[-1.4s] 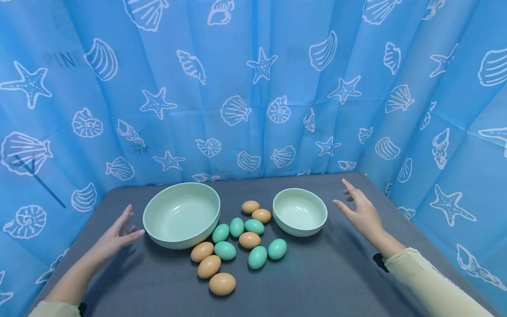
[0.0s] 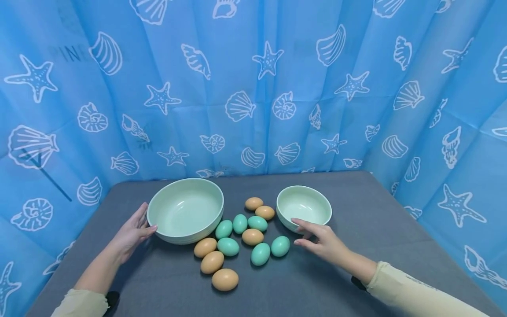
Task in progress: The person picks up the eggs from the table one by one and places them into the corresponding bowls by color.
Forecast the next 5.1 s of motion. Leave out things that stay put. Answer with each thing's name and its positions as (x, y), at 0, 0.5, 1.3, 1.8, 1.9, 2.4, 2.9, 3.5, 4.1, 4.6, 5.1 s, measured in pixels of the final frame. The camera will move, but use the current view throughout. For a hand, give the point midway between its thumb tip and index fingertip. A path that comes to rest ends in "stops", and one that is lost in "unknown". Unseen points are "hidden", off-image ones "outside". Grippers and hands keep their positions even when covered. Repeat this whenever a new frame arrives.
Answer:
green egg: (280, 247) (280, 247) (280, 247) (278, 247) (277, 246) (272, 230) (261, 217) (250, 209) (239, 203) (229, 198) (219, 198)
left hand: (155, 213) (155, 212) (159, 202) unknown
right hand: (296, 232) (285, 245) (278, 245) (278, 247) (276, 245) (272, 229) (262, 216) (251, 208) (240, 201) (230, 197) (221, 196)

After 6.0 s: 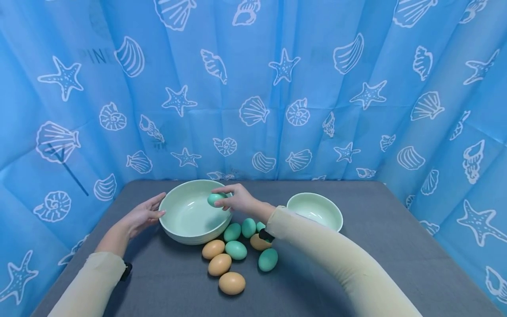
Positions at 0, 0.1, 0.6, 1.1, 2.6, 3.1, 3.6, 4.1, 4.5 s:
green egg: (216, 200) (214, 199) (204, 203) (198, 212) (199, 227) stops
right hand: (218, 197) (216, 197) (205, 201) (198, 211) (201, 215) (202, 217) (202, 216) (214, 201) (232, 194)

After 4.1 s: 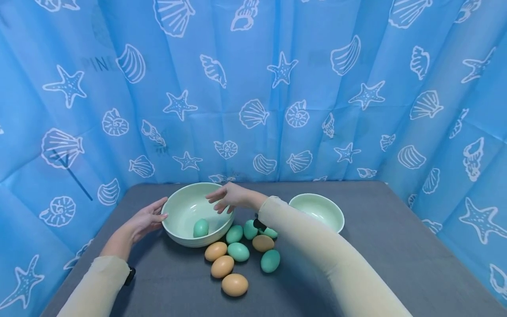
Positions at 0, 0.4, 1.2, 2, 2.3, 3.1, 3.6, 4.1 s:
right hand: (215, 203) (233, 196) (269, 214) (274, 247) (275, 252) (274, 259) stops

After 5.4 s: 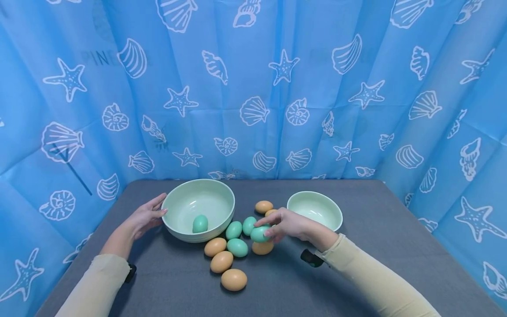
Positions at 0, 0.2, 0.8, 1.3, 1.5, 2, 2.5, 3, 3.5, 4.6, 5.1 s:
green egg: (261, 234) (261, 235) (257, 230) (245, 218) (240, 215) (225, 210) (215, 209) (210, 213) (209, 222) (206, 225) (205, 225)
right hand: (264, 231) (263, 232) (260, 228) (248, 215) (243, 211) (229, 207) (218, 207) (211, 213) (212, 219) (208, 227) (207, 225)

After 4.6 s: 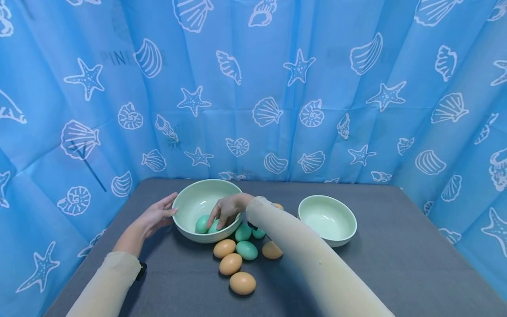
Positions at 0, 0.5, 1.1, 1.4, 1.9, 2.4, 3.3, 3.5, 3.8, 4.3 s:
right hand: (218, 228) (217, 226) (222, 217) (226, 210) (240, 196) (261, 190) (280, 219) (283, 223) (282, 227) (280, 231)

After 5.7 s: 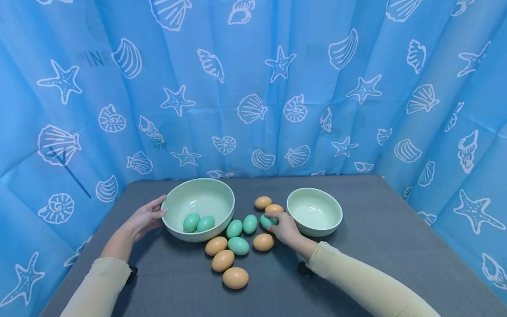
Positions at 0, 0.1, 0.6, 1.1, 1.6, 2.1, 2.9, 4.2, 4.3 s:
green egg: (269, 223) (268, 223) (268, 220) (269, 214) (263, 206) (258, 202) (243, 199) (219, 208) (217, 209)
right hand: (271, 222) (271, 222) (270, 219) (271, 212) (267, 204) (263, 200) (248, 197) (225, 208) (223, 209)

